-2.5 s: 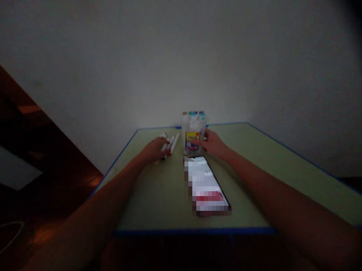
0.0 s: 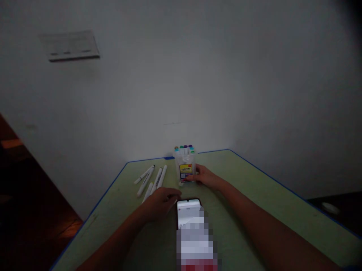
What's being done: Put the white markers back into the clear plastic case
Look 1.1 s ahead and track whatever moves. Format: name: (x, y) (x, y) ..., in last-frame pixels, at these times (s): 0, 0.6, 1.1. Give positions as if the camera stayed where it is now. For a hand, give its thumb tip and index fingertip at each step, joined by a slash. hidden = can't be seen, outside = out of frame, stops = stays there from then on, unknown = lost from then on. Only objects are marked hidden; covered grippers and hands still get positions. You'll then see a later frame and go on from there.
left hand: (179, 198)/(184, 203) (170, 217)/(169, 225) (174, 219)/(175, 223)

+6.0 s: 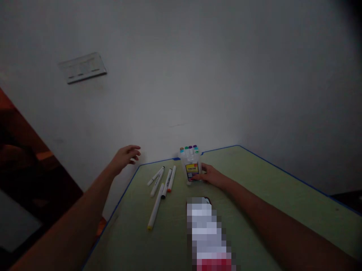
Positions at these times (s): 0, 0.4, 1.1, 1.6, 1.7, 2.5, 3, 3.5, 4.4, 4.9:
white marker with dark green cap: (157, 182) (163, 172) (160, 171) (162, 171) (161, 171) (160, 175) (162, 179) (163, 178) (154, 169) (156, 171)

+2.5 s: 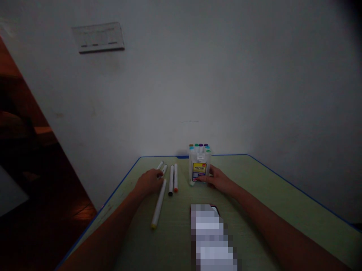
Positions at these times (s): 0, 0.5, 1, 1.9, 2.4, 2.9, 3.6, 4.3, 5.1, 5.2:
white marker with dark green cap: (163, 171) (164, 176) (165, 175) (159, 164) (160, 166) (160, 167) (159, 167) (160, 180) (162, 188) (161, 188)
left hand: (162, 179)/(163, 176) (165, 180)/(164, 176) (165, 182)/(161, 184) (166, 171)/(164, 171) (165, 172)/(165, 169) (165, 173)/(165, 166) (163, 166)/(162, 163) (165, 176)/(163, 180) (166, 180)/(163, 183) (166, 180)/(163, 182)

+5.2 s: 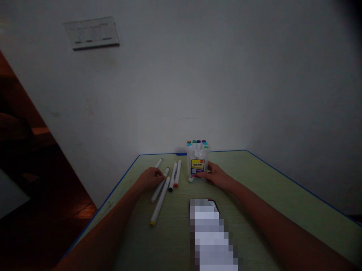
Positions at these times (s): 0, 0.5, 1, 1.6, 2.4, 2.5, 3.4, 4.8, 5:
clear plastic marker case: (197, 160) (198, 160) (197, 160) (198, 160) (198, 160) (198, 160) (196, 161) (190, 166) (188, 167)
left hand: (165, 177)/(162, 179) (164, 177)/(163, 178) (164, 177)/(162, 177) (164, 177)/(163, 178) (164, 178)/(163, 179) (164, 178)/(163, 178) (167, 177)/(164, 178) (180, 171)/(179, 163) (184, 174)/(183, 164)
right hand: (196, 174)/(195, 166) (196, 174)/(195, 166) (197, 174)/(195, 166) (196, 174)/(195, 166) (197, 174)/(195, 167) (197, 174)/(196, 167) (196, 174)/(193, 167) (191, 179)/(187, 173) (189, 181)/(185, 175)

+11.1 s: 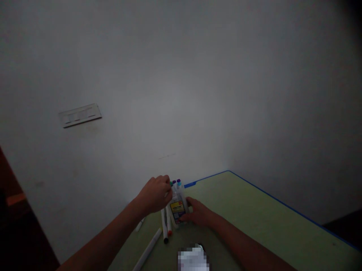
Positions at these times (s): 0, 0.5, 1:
left hand: (172, 192)/(171, 195) (159, 202)/(162, 195) (163, 214)/(172, 202)

